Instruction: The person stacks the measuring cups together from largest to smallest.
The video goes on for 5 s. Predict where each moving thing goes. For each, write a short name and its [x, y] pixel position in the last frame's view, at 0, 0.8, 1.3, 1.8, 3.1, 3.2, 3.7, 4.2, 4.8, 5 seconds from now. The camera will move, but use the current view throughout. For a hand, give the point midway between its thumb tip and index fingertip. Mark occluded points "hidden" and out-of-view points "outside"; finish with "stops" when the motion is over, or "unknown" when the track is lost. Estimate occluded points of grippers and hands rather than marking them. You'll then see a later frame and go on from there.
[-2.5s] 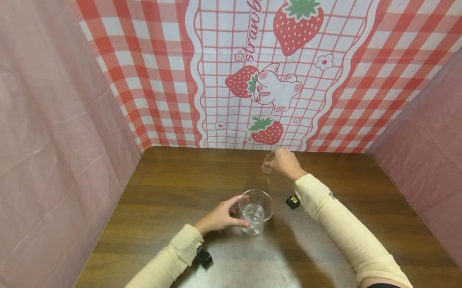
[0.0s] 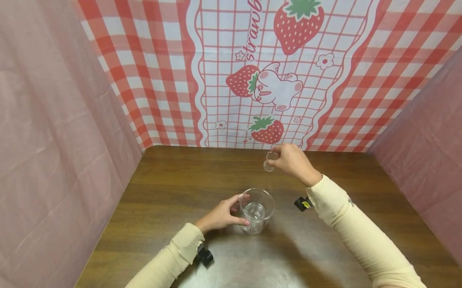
small clear measuring cup: [271, 162] [271, 162] [272, 162] [272, 163] [266, 174] [266, 174] [264, 180] [261, 187] [260, 196] [258, 198]
right hand: [273, 161] [274, 161] [273, 160] [273, 162] [267, 172] [266, 172] [264, 178] [262, 187] [260, 195] [260, 197]

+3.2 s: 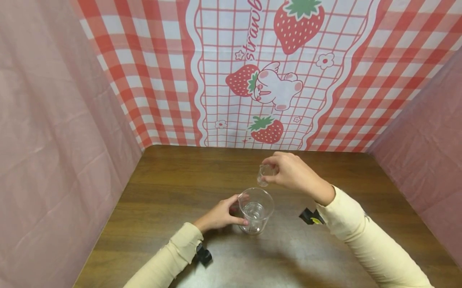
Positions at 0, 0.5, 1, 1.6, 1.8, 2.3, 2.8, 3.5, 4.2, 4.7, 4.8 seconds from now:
small clear measuring cup: [266, 174] [263, 180] [261, 187] [259, 196] [258, 198] [257, 201] [256, 204] [254, 208] [253, 210] stops
right hand: [266, 172] [263, 178] [261, 187] [260, 195] [260, 197] [259, 200] [256, 202] [256, 204] [253, 207] stops

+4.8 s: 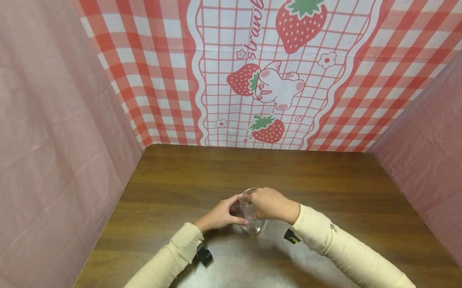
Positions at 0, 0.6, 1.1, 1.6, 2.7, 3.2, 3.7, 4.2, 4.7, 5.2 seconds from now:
right hand: [253, 209] [253, 210] [255, 211] [258, 211] [256, 210] [251, 207] [251, 203] [253, 200] [258, 194] [268, 190]

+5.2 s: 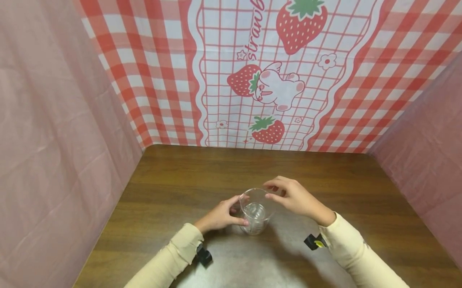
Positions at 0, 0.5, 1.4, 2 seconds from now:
right hand: [268, 191] [275, 198] [268, 210] [265, 210]

